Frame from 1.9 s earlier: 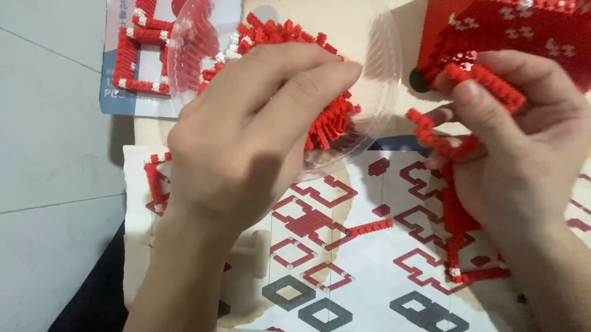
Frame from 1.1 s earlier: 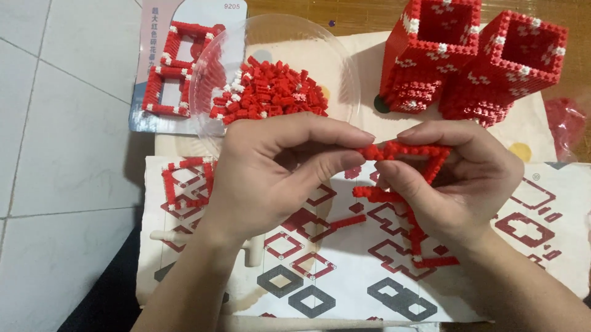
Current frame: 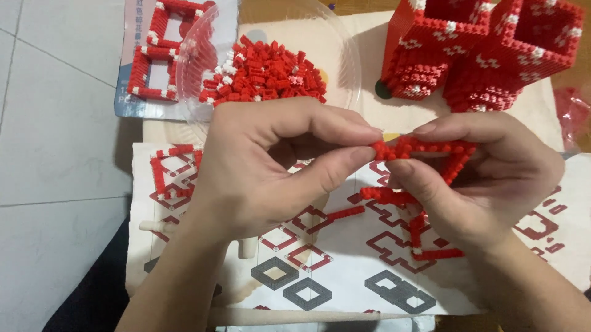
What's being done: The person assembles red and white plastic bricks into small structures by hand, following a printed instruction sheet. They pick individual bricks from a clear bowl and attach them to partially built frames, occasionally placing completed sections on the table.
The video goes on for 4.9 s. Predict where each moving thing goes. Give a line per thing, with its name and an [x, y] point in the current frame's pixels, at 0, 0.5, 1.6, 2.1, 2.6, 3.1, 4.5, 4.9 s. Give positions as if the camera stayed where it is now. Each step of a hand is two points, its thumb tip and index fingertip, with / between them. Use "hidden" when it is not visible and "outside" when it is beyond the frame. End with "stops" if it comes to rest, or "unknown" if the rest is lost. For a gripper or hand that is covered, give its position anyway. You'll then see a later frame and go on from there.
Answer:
red U-shaped brick frame: [443, 157] [445, 159] [426, 160] [382, 162] [380, 181] [364, 186] [383, 175] [383, 175]
small wooden mallet: [243, 241] [243, 241] [243, 241] [240, 225] [238, 214] [312, 190] [333, 174] [344, 174]
small red brick: [380, 150] [382, 149] [366, 150] hidden hidden hidden hidden hidden
left hand: [366, 157]/[375, 136] [364, 157]/[372, 145] [368, 160]/[377, 141] [279, 220]/[310, 226] [193, 241]/[219, 225] [282, 223]/[295, 204] [297, 212]/[314, 178] [304, 213]/[322, 177]
right hand: [393, 158]/[429, 133] [397, 158]/[438, 130] [394, 167]/[434, 143] [366, 152]/[376, 141] [366, 164]/[366, 154] [341, 163]/[335, 153] [383, 232]/[368, 217] [356, 216]/[361, 208]

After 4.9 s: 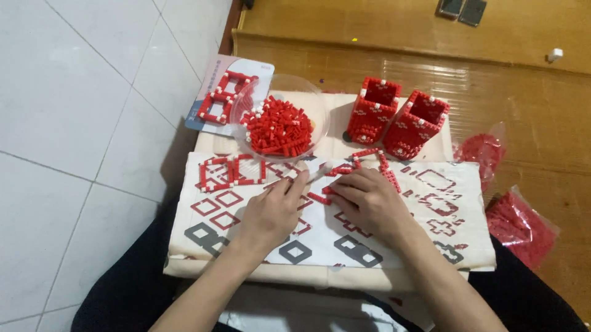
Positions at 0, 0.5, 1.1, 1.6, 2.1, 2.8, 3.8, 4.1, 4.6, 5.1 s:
red U-shaped brick frame: [343, 172] [343, 172] [343, 172] [345, 189] [348, 188] stops
small wooden mallet: [319, 172] [323, 170] [319, 173] [306, 171] [284, 171] [313, 177] [319, 186] [320, 173] [332, 171] [292, 193]
left hand: [295, 193]/[305, 172] [296, 195]/[310, 172] [291, 194]/[303, 174] [285, 190]/[298, 170] [256, 193]/[273, 176] [282, 192]/[306, 175] [292, 196]/[315, 181] [290, 192]/[313, 174] [294, 191]/[323, 172] [259, 202]/[283, 191]
right hand: [327, 197]/[330, 191] [328, 197]/[333, 193] [331, 200]/[332, 193] [331, 203]/[336, 174] [338, 203]/[342, 172] [338, 201]/[341, 171] [339, 202]/[342, 173] [338, 202]/[342, 173] [336, 202]/[343, 172] [346, 213]/[347, 174]

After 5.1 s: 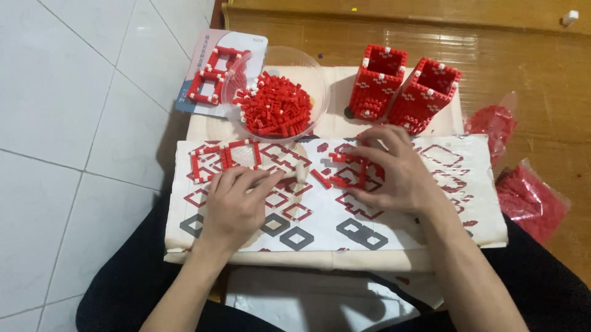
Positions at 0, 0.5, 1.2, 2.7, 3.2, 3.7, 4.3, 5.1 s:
red U-shaped brick frame: [354, 171] [366, 168] [363, 182] hidden [412, 150] [425, 141] [396, 121] [385, 140]
small wooden mallet: [291, 174] [268, 185] stops
short red brick strip: [320, 179] [318, 183] hidden [267, 196] hidden hidden hidden [278, 198]
left hand: [257, 185]/[282, 173] [318, 196]/[323, 188] [328, 177]/[337, 157] [282, 210]/[287, 204] [283, 209]/[291, 202] [249, 223]/[250, 204] [251, 195]/[255, 186] [273, 191]/[279, 189]
right hand: [349, 193]/[349, 152] [355, 186]/[366, 151] [357, 201]/[378, 170] unknown

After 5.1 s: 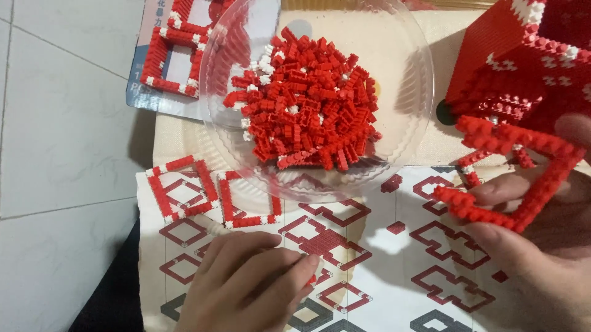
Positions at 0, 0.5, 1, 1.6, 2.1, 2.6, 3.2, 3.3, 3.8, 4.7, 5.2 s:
red U-shaped brick frame: [522, 175] [504, 211] [496, 221] [474, 245] [456, 224] [453, 224] [464, 223] [468, 222] [466, 222] [448, 211] [461, 216]
short red brick strip: [311, 279] [297, 282] [284, 284] stops
left hand: [302, 267]/[313, 266] [306, 273]/[318, 270] [359, 146]/[382, 128] [416, 194]/[436, 191] [322, 126]/[332, 105] [311, 126]/[322, 123] [261, 105]/[324, 99] [253, 111]/[325, 101] [323, 147]/[357, 129] [293, 78]/[307, 85] [352, 130]/[387, 105]
right hand: [463, 215]/[554, 114] [466, 275]/[535, 175] [455, 261]/[552, 185] [430, 304]/[495, 207] [467, 211]/[431, 192] [483, 192]/[423, 194] [417, 188]/[414, 181] [432, 199]/[431, 189] [446, 198]/[436, 188] [432, 190]/[421, 178] [444, 197]/[437, 177]

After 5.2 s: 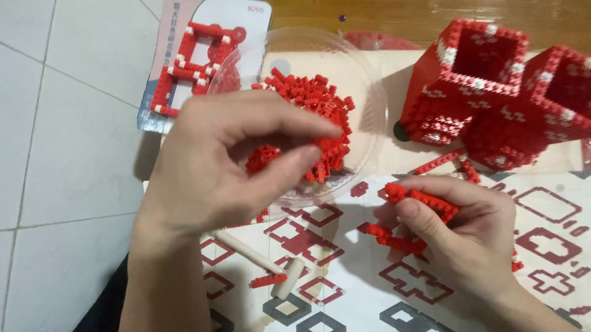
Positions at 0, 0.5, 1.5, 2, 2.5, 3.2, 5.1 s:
red U-shaped brick frame: [416, 217] [419, 213] [418, 214] [417, 217] [450, 176] [553, 151] [450, 220]
small red brick: hidden hidden hidden hidden [361, 166] [431, 279] [425, 188]
left hand: [308, 146]/[332, 128] [251, 124]/[300, 112] [278, 140]/[267, 148] [261, 114]/[289, 116] [334, 162]/[356, 147] [389, 226]/[417, 254] [384, 186]/[389, 166]
right hand: [401, 202]/[396, 186] [402, 194]/[400, 179] [402, 196]/[397, 185] [398, 197]/[394, 185] [425, 196]/[425, 169] [490, 158]/[480, 163] [454, 214]/[439, 204]

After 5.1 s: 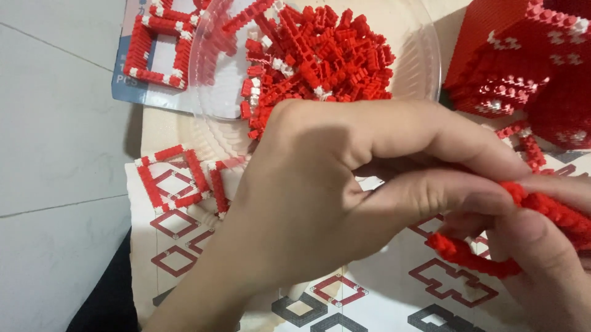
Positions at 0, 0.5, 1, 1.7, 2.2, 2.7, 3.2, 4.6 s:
red U-shaped brick frame: [522, 226] [515, 227] [529, 247] [530, 254] [526, 254] [534, 202] [500, 173] [493, 163]
small red brick: [513, 192] [502, 198] [498, 221] [495, 231] [498, 229] hidden hidden hidden
long red brick strip: hidden hidden hidden hidden hidden [445, 161] [421, 146] [424, 126]
left hand: [440, 183]/[451, 156] [436, 196]/[446, 171] [446, 200]/[460, 174] [477, 238]/[493, 221] [485, 226]/[490, 218] [395, 156]/[410, 152] [301, 84]/[316, 82] [312, 127]/[314, 127]

